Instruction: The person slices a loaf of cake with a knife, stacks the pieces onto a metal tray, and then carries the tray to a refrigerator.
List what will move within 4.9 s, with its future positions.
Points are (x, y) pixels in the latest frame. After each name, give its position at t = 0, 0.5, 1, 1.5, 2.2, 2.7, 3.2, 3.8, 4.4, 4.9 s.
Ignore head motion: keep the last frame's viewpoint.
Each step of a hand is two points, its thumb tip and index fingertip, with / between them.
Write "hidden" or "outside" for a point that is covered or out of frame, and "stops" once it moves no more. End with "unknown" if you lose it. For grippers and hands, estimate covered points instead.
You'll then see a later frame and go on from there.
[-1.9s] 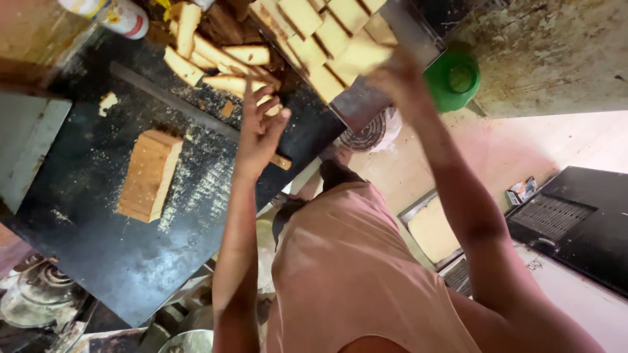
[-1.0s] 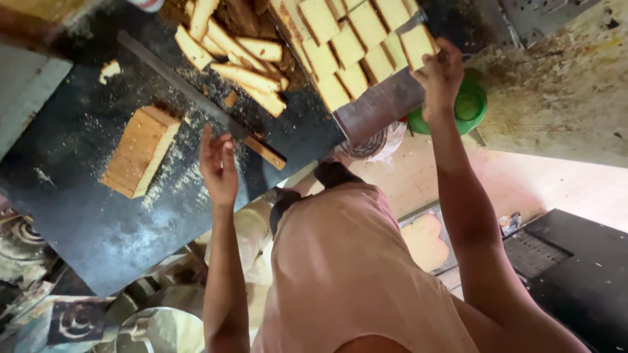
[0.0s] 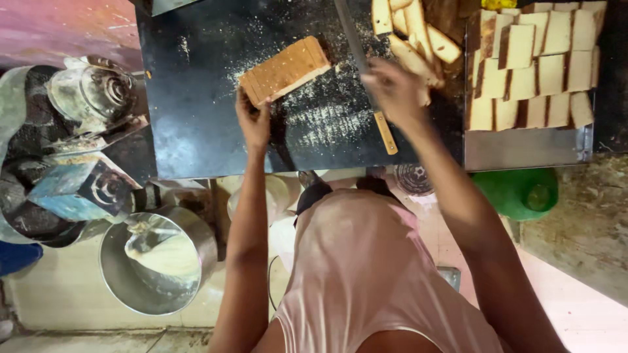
second bunch of cake slices: (316, 55) (400, 63) (615, 122) (611, 118) (607, 123) stops
third bunch of cake slices: (300, 64) (300, 64) (300, 64) (300, 64) (317, 64) (442, 61) (583, 57) (621, 53) (615, 64) (615, 64)
fourth bunch of cake slices: (285, 73) (285, 73) (285, 73) (285, 73) (285, 73) (285, 73) (285, 73) (285, 73) (285, 73) (320, 76)
left hand: (266, 101)/(240, 88) (275, 113)/(260, 100) (270, 117)/(247, 106) (274, 119)/(249, 108) (281, 120)/(257, 105) (274, 124)/(252, 107) (278, 118)/(253, 106) (282, 125)/(255, 114) (277, 127)/(253, 115) (279, 125)/(258, 107)
right hand: (384, 81)/(384, 66) (416, 66)/(417, 57) (627, 126)/outside outside (307, 66)/(328, 31) (453, 58)/(454, 42) (584, 52)/(584, 50) (609, 65)/outside (360, 94)/(368, 71) (325, 77)/(339, 50)

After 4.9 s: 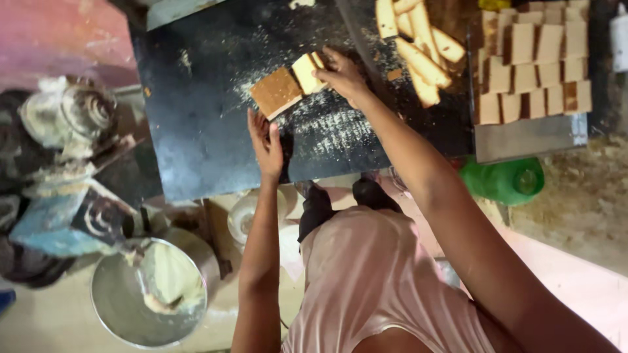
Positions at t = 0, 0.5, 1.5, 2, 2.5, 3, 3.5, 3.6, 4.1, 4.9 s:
fourth bunch of cake slices: (310, 73) (473, 119) (501, 155) stops
fifth bunch of cake slices: (286, 87) (286, 87) (286, 87) (297, 85) (513, 144) (524, 145) (522, 149) stops
sixth bunch of cake slices: (267, 99) (267, 99) (267, 99) (275, 98) (275, 98) (463, 128) (546, 146) (552, 133) (523, 128) (563, 121)
left hand: (273, 124)/(249, 109) (272, 120)/(247, 106) (274, 125)/(240, 116) (273, 102)/(244, 94) (281, 101)/(240, 85) (451, 136)/(442, 106) (514, 127)/(487, 104) (492, 113)/(472, 101) (496, 149)/(497, 108) (519, 147)/(536, 121)
right hand: (315, 74)/(325, 46) (476, 124)/(473, 111) (418, 135)/(431, 121) (298, 91)/(307, 63) (515, 144)/(518, 129) (521, 146)/(544, 132) (516, 153)/(558, 123) (508, 141)/(551, 115) (538, 126)/(569, 111) (540, 131)/(559, 118)

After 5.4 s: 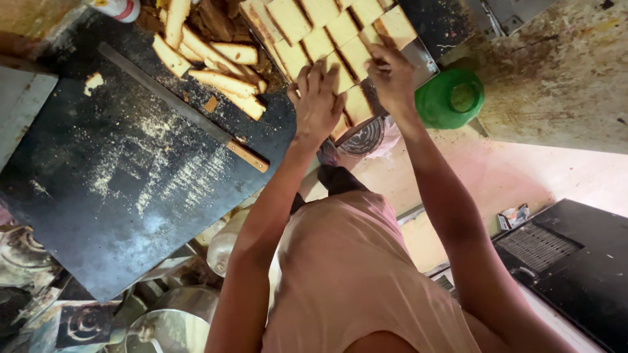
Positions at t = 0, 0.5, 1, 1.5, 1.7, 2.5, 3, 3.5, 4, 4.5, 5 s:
metal tray: (341, 51) (341, 51) (341, 51) (341, 51) (341, 51) (341, 51) (341, 51) (341, 51) (341, 51) (330, 67) (324, 100)
second bunch of cake slices: (395, 27) (395, 27) (403, 31) (402, 44) (402, 44) (402, 44) (402, 44) (402, 44) (402, 44) (383, 45) (376, 113)
fourth bunch of cake slices: (339, 126) (339, 126) (339, 126) (339, 126) (333, 131) (340, 127) (337, 125) (344, 126) (334, 119) (330, 122) (294, 151)
fifth bunch of cake slices: (357, 105) (356, 106) (359, 113) (359, 113) (359, 113) (359, 113) (363, 111) (370, 106) (363, 103) (356, 100) (328, 143)
sixth bunch of cake slices: (337, 72) (343, 79) (339, 87) (339, 87) (339, 87) (339, 87) (339, 87) (339, 87) (339, 87) (324, 91) (326, 119)
left hand: (345, 96)/(334, 64) (345, 101)/(350, 71) (334, 128)/(325, 97) (315, 154)/(306, 136) (329, 157)/(318, 137) (335, 147)/(344, 131) (345, 140)/(345, 125) (339, 137)/(339, 117) (345, 129)/(343, 117) (316, 144)/(312, 135) (249, 124)/(278, 122)
right hand: (371, 65)/(378, 47) (352, 118)/(365, 105) (395, 59)/(403, 48) (357, 124)/(359, 116) (332, 144)/(345, 131) (404, 98)/(397, 79) (369, 119)/(374, 88) (384, 117)/(380, 101) (374, 111)/(388, 91) (412, 80)/(422, 72) (407, 134)/(384, 135)

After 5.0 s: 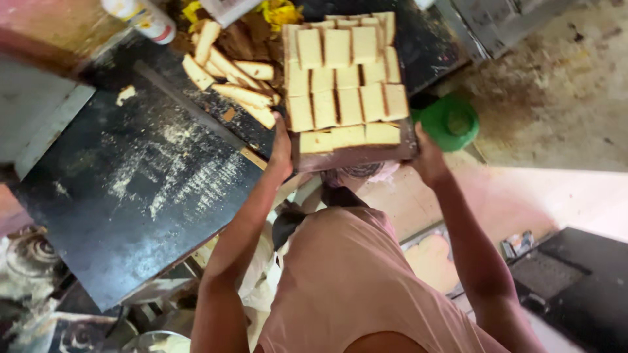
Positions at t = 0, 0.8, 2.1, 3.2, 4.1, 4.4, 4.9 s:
metal tray: (346, 95) (425, 98) (280, 39) (217, 148) (194, 269) (180, 271) (124, 280)
second bunch of cake slices: (395, 101) (463, 156) (335, 18) (189, 124) (165, 256) (148, 260) (101, 260)
third bunch of cake slices: (365, 44) (463, 76) outside (204, 167) (177, 285) (162, 291) (87, 296)
fourth bunch of cake slices: (316, 142) (357, 149) (296, 97) (261, 123) (228, 234) (212, 238) (172, 260)
fifth bunch of cake slices: (347, 136) (387, 164) (319, 77) (240, 112) (208, 232) (192, 237) (152, 250)
sixth bunch of cake slices: (349, 106) (410, 136) (297, 59) (227, 134) (196, 251) (181, 254) (133, 265)
left hand: (277, 116)/(302, 118) (338, 66)/(364, 73) (195, 47)/(215, 11) (174, 198)/(186, 175) (151, 318)/(147, 309) (137, 336)/(129, 328) outside/(78, 334)
right hand: (422, 128)/(400, 131) (461, 175)/(444, 176) (354, 27)/(347, 32) (206, 87)/(202, 97) (186, 217)/(186, 231) (170, 222)/(171, 238) (139, 226)/(131, 240)

